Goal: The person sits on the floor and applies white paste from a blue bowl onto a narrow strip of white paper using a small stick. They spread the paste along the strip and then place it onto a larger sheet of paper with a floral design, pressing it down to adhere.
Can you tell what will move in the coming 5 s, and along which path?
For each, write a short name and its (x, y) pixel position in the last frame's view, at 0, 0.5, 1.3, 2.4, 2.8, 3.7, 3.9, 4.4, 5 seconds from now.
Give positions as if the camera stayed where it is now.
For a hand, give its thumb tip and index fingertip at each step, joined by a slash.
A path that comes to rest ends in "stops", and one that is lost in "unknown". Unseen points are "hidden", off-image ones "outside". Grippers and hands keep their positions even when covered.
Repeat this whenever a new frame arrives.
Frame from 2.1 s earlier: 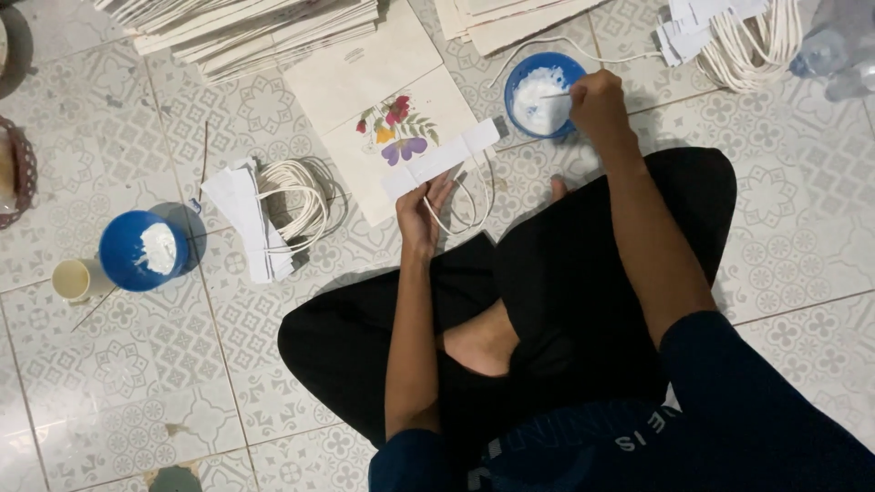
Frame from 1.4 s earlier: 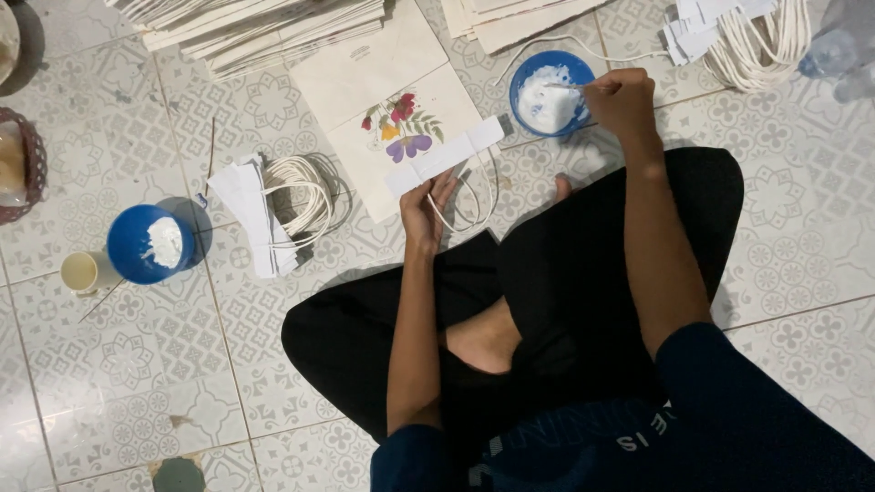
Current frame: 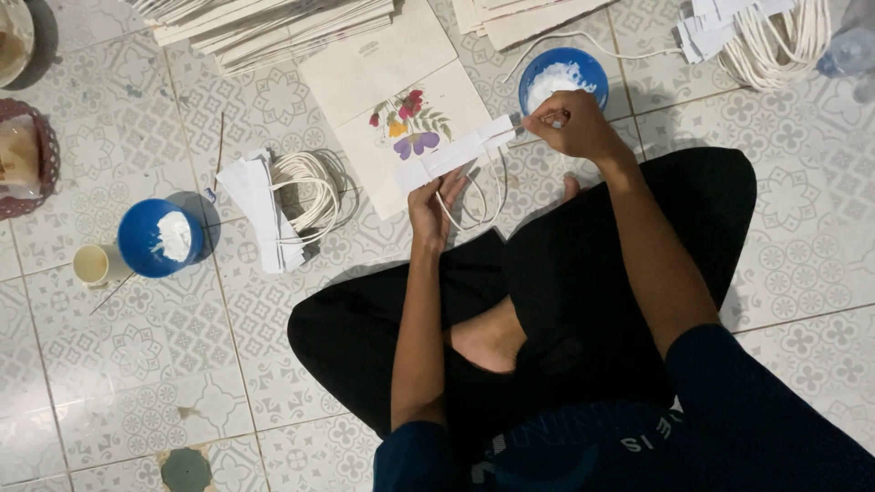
white paper strip with cord handle: (455, 153) (455, 154) (466, 157) (467, 160) (465, 159) (461, 154) (456, 156) (454, 195) (445, 173)
small paste stick: (511, 130) (516, 124) (454, 169) (459, 166) (462, 163) (497, 127) (509, 122) (464, 165) (569, 94)
left hand: (434, 181)/(441, 192) (435, 182)/(446, 185) (459, 179)/(453, 158) (458, 182)/(456, 164) (456, 182)/(457, 166) (439, 175)/(446, 178) (434, 171)/(439, 176) (431, 188)/(431, 194) (428, 182)/(424, 178)
right hand: (527, 125)/(535, 126) (533, 121)/(542, 121) (474, 162)/(476, 164) (477, 159)/(478, 155) (480, 157)/(481, 153) (512, 125)/(513, 123) (524, 121)/(524, 121) (481, 159)/(484, 153) (587, 92)/(586, 95)

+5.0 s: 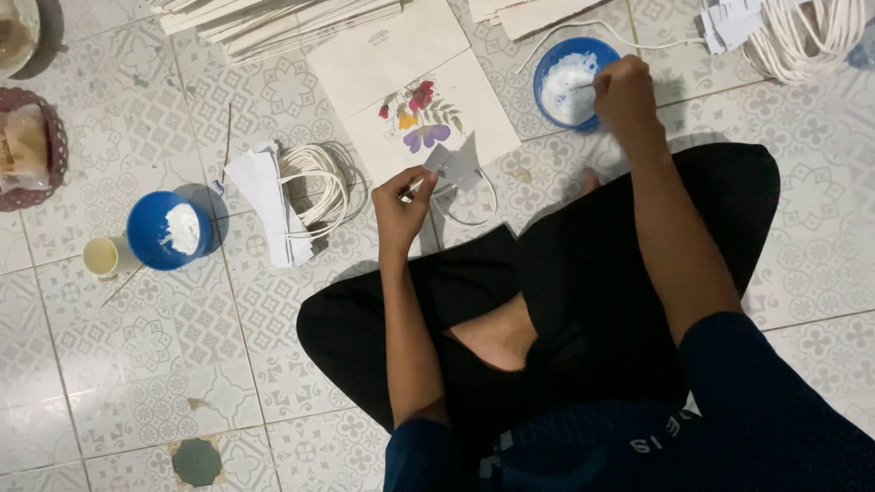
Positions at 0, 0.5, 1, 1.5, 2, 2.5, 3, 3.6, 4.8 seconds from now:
white paper strip with cord handle: (453, 168) (450, 175) (460, 184) (455, 179) (473, 188) (483, 195) stops
small paste stick: (582, 86) (581, 88) (583, 90) (577, 94) (496, 137) (487, 146) (491, 148) (493, 144) (484, 143)
left hand: (435, 178)/(432, 174) (430, 172)/(422, 169) (432, 179)/(428, 168) (426, 174)/(423, 166) (449, 176)/(443, 171) (457, 177)/(456, 169) stops
right hand: (600, 84)/(600, 87) (600, 89)/(594, 93) (604, 83)/(613, 85) (592, 94)/(593, 90) (518, 132)/(521, 129) (505, 139)/(508, 134) (508, 140)/(508, 136) (509, 138)/(510, 135) (500, 135)/(501, 134)

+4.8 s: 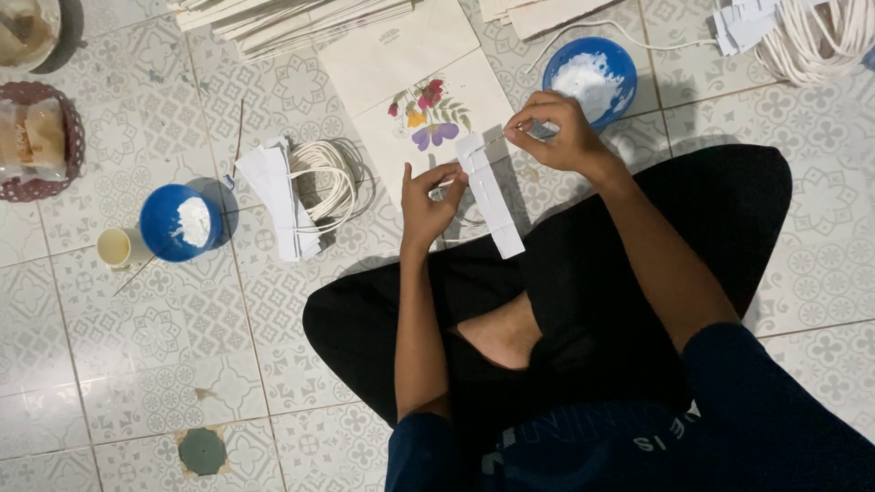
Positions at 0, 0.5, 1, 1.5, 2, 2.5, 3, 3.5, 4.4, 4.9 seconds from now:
small paste stick: (491, 139) (495, 141) (499, 148) (497, 151) (496, 156) (494, 152) (494, 145) (493, 152) stops
right hand: (508, 131)/(508, 130) (514, 135)/(514, 132) (517, 140)/(517, 135) (515, 144)/(515, 140) (516, 148)/(516, 144) (513, 143)/(516, 141) (512, 139)/(514, 135) (514, 145)/(514, 141) stops

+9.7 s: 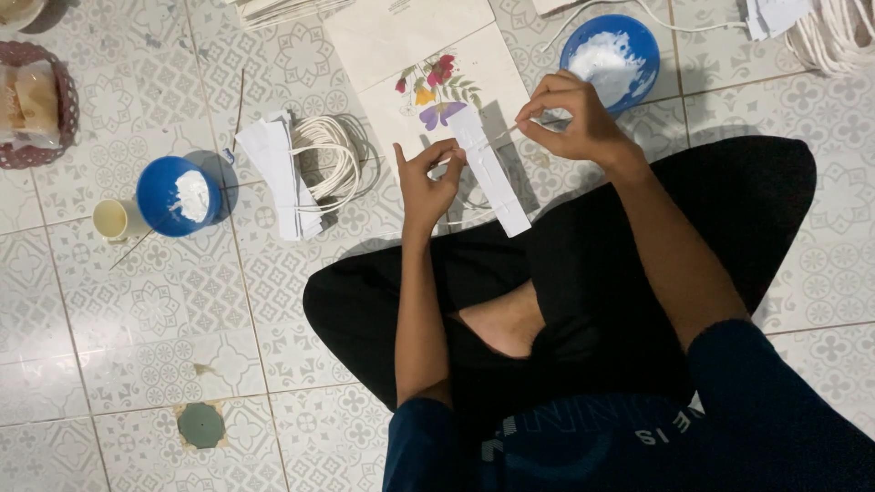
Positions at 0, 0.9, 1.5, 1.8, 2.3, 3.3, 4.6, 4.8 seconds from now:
small paste stick: (502, 135) (497, 147) stops
right hand: (521, 126)/(522, 121) (518, 138)/(520, 133) stops

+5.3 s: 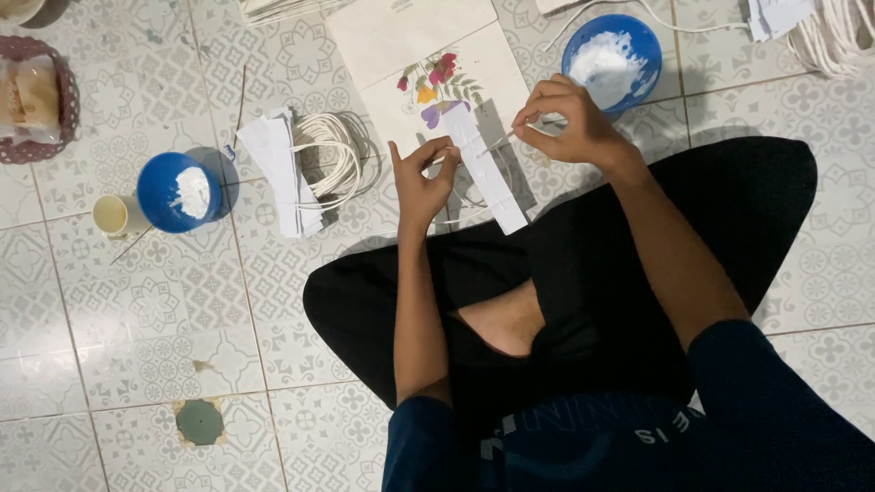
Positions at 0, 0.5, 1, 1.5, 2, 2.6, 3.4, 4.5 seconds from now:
small paste stick: (498, 142) (501, 152) (501, 154) (500, 146) (497, 149) (494, 153) (502, 153) (501, 162)

